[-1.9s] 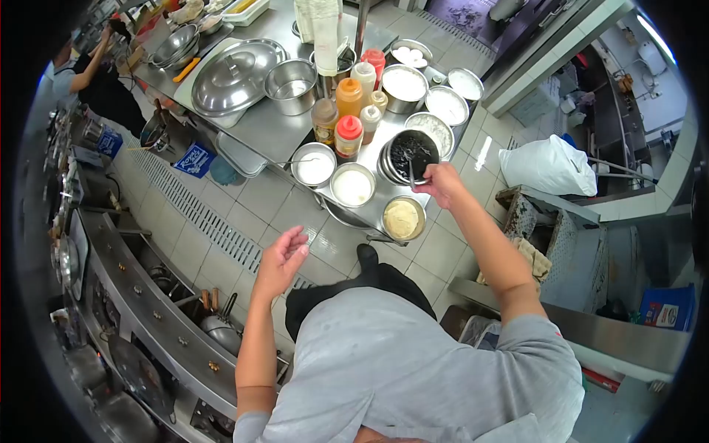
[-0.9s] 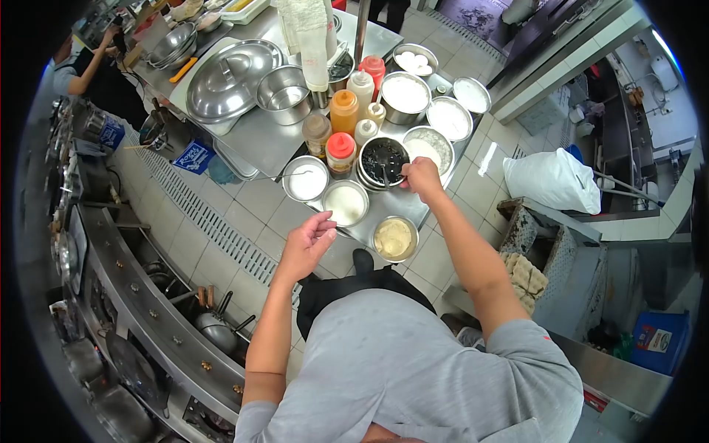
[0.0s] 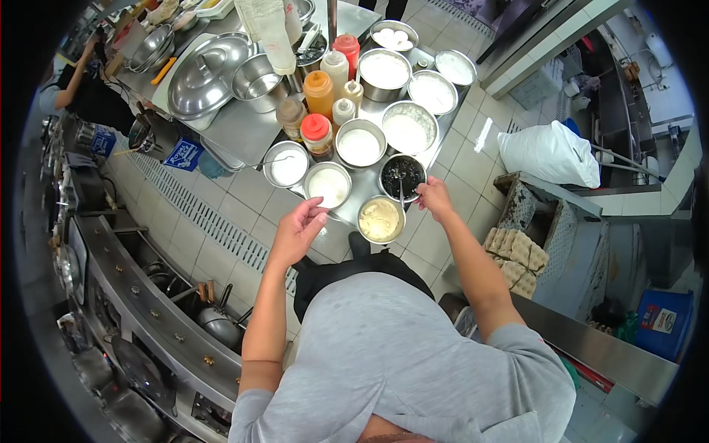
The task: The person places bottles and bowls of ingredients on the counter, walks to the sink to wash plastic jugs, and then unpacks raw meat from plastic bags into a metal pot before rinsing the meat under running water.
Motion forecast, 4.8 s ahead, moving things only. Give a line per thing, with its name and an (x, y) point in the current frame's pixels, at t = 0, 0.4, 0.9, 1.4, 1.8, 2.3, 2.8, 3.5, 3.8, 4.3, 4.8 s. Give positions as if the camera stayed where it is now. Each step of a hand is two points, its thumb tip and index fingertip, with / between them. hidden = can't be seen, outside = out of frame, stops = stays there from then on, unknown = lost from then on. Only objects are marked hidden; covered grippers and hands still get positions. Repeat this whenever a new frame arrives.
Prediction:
small steel bowl of white powder: (360, 144) (360, 144) (365, 143) (411, 116) (448, 156) (447, 143) (367, 134) (359, 152) stops
steel bowl of brown slices: hidden hidden hidden (362, 150) (364, 149) (369, 145) (298, 223) (310, 251) (351, 252) (462, 177) (417, 110)
left hand: (322, 216)/(322, 200) (314, 222)/(310, 207) (320, 218)/(317, 204) (347, 169)/(342, 151) (353, 156)/(354, 156) (349, 150)/(357, 147) (275, 238)/(287, 230) (286, 261)/(298, 256) (324, 264)/(339, 259) (442, 189)/(454, 186) (408, 128)/(415, 121)
right hand: (418, 187)/(416, 187) (404, 159)/(419, 164) (387, 149)/(386, 154) (432, 132)/(427, 131) (466, 171)/(461, 169) (465, 161)/(460, 159) (390, 139)/(392, 144) (384, 168)/(386, 170) (419, 200)/(422, 211) (511, 141)/(509, 144) (461, 66)/(457, 66)

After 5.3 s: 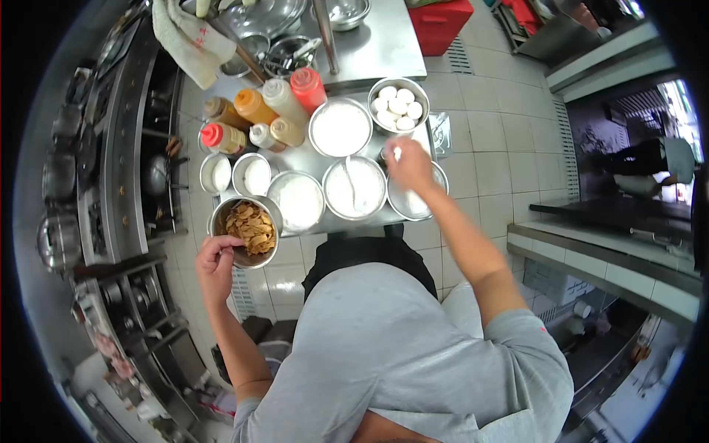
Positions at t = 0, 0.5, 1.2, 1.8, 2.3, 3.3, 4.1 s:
steel bowl of brown slices: (246, 230) (283, 228) (382, 91) (374, 96) (374, 96) hidden hidden
steel bowl of eggs: (398, 106) (406, 130) (408, 135) (404, 135) (404, 135) hidden hidden
left hand: (228, 247)/(237, 242) (267, 249)/(275, 243) (363, 91)/(368, 91) (330, 236)/(326, 217) outside (65, 354)/(70, 349) (84, 375)/(84, 370)
right hand: (389, 153)/(389, 151) (413, 158)/(414, 160) (414, 165)/(415, 164) (396, 181)/(394, 167) (208, 291)/(215, 291) (112, 290)/(118, 291) (124, 329)/(127, 325)

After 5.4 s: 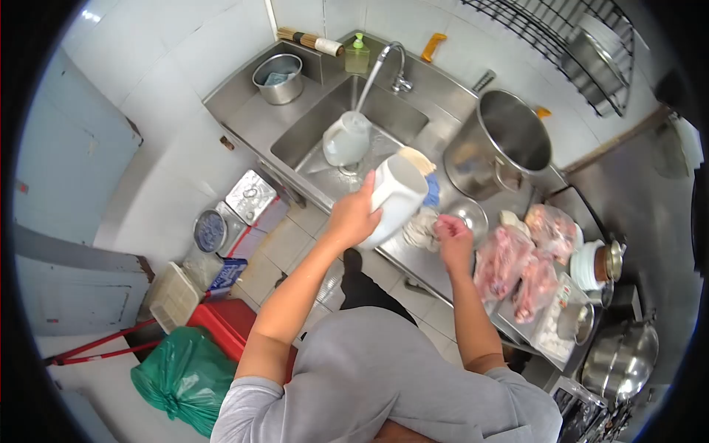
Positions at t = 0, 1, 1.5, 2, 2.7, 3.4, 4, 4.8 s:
white plastic jug with cut top: (392, 199) (306, 98) (338, 116) hidden hidden (347, 127) stops
white plastic jug with cut top: (347, 140) (352, 121) (353, 117) (309, 37) (251, 19) (257, 24) stops
bunch of cleaning cloths: (421, 197) (421, 197) (421, 197) (421, 197) (421, 197) (413, 192) (413, 168) (442, 130)
left hand: (377, 213)/(365, 174) (292, 91)/(296, 77) (332, 110)/(336, 95) (334, 132)/(333, 120) (253, 128)/(261, 127) (352, 78)/(358, 89) (377, 81)/(380, 99) (359, 77)/(359, 86)
right hand: (436, 226)/(437, 220) (330, 125)/(330, 128) (361, 121)/(363, 123) (311, 36)/(316, 37) (218, 7)/(227, 8) (369, 156)/(403, 144) (426, 132)/(435, 133) (372, 102)/(377, 105)

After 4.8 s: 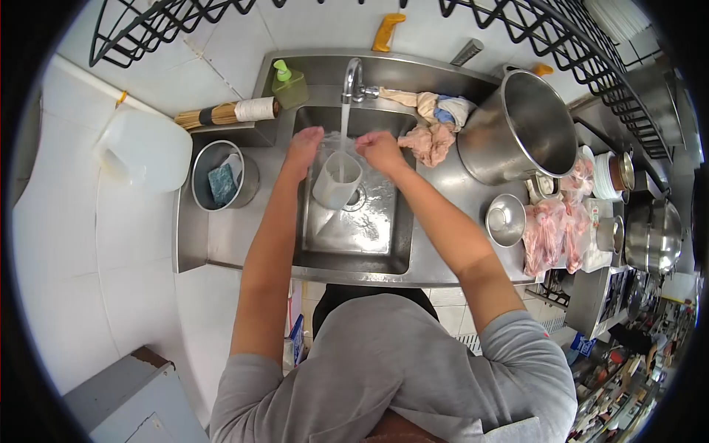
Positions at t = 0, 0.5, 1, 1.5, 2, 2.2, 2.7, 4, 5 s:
white plastic jug with cut top: (337, 181) (341, 184) (227, 217) (134, 233) (139, 227) stops
small empty steel bowl: (505, 219) (505, 219) (505, 219) (505, 219) (505, 219) (505, 219) (519, 204) (542, 185) (542, 185)
clear plastic bag for long meat bones: (542, 237) (542, 237) (542, 237) (542, 237) (542, 237) (542, 237) (542, 237) (533, 244) (379, 237)
left hand: (321, 128)/(323, 131) (342, 184)/(317, 161) (191, 249)/(174, 186) (99, 247)/(94, 228) (100, 251)/(87, 243) (120, 260)/(101, 242) (431, 264)/(433, 227) (558, 238)/(579, 220) (408, 233)/(413, 209)
right hand: (354, 147)/(359, 145) (322, 139)/(320, 147) (371, 134)/(369, 134) (367, 94)/(374, 84) (353, 157)/(362, 164) (439, 243)/(452, 231) (503, 228)/(506, 224) (554, 255)/(555, 248) (397, 203)/(394, 199)

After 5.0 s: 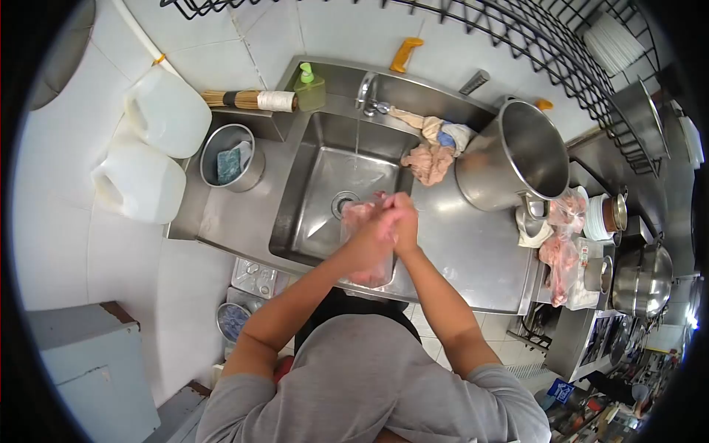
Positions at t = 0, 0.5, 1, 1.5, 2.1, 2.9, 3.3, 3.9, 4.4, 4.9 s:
clear plastic bag for long meat bones: (368, 241) (336, 208) (367, 190) (355, 165) (345, 167) (444, 368) (415, 433) hidden hidden hidden
clear plastic bag for meat chunks: (567, 210) (567, 210) (567, 210) (567, 210) (567, 210) (567, 210) (567, 210) (567, 210) (566, 206) (580, 201)
long raw meat bone: hidden (333, 205) (345, 186) (357, 167) stops
bunch of raw meat bones: hidden (353, 199) (364, 219) stops
left hand: (396, 234)/(404, 213) (284, 197)/(285, 180) (368, 190)/(359, 159) (356, 151)/(363, 132) (335, 142)/(347, 128) (459, 405)/(485, 400) (461, 405)/(486, 390) (446, 285)/(460, 252) (453, 277)/(455, 244) (490, 287)/(489, 252)
right hand: (390, 208)/(387, 203) (388, 192)/(385, 192) (372, 152)/(370, 152) (386, 162)/(397, 159) (383, 199)/(385, 198) (454, 401)/(461, 397) (419, 436)/(423, 441) (543, 297)/(550, 298) (582, 222)/(584, 219) (611, 193)/(610, 190)

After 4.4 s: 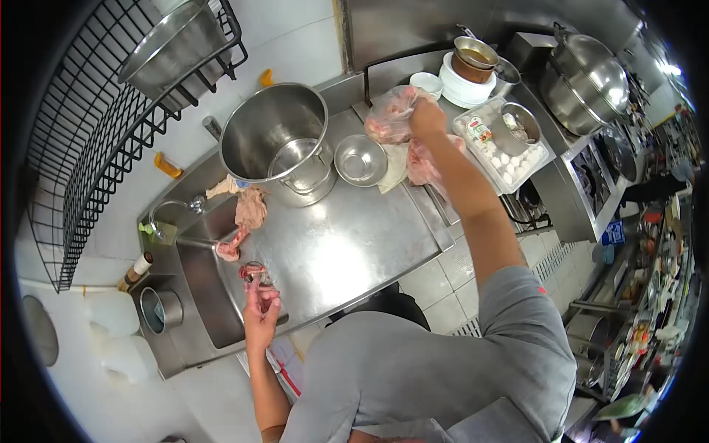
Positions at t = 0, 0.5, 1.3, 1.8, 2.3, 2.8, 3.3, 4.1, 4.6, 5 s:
clear plastic bag for meat chunks: (394, 114) (402, 96) (376, 118) (266, 136) (258, 117) (224, 214) (242, 234) (240, 354) (247, 356) (295, 396)
large steel stockpot: (279, 142) (279, 142) (279, 142) (279, 142) (279, 142) (279, 142) (277, 178) (274, 223) stops
pale raw meat pieces: hidden (395, 108) (391, 154) (268, 155) (275, 157) (282, 179) (287, 195) (300, 240) stops
red raw meat chunk: hidden hidden hidden (342, 146) (342, 146) (346, 142) (353, 146) (311, 178) (274, 208) (281, 238)
small raw meat bone: hidden (377, 133) (377, 133) (377, 133) (377, 133) (377, 133) (377, 133) (377, 133) (368, 140) (361, 146)
left hand: (278, 300)/(259, 275) (291, 295)/(266, 269) (379, 165)/(371, 136) (253, 139)/(251, 131) (203, 139)/(208, 129) (230, 186)/(216, 187) (272, 224)/(258, 234) (229, 368)/(227, 363) (227, 369)/(229, 367) (280, 407)/(282, 407)
right hand: (418, 113)/(422, 106) (419, 54)/(414, 53) (368, 29)/(352, 23) (276, 92)/(268, 100) (311, 65)/(306, 68) (351, 152)/(345, 128) (352, 144)/(356, 130) (341, 161)/(343, 148) (272, 158)/(282, 139) (360, 152)/(361, 137)

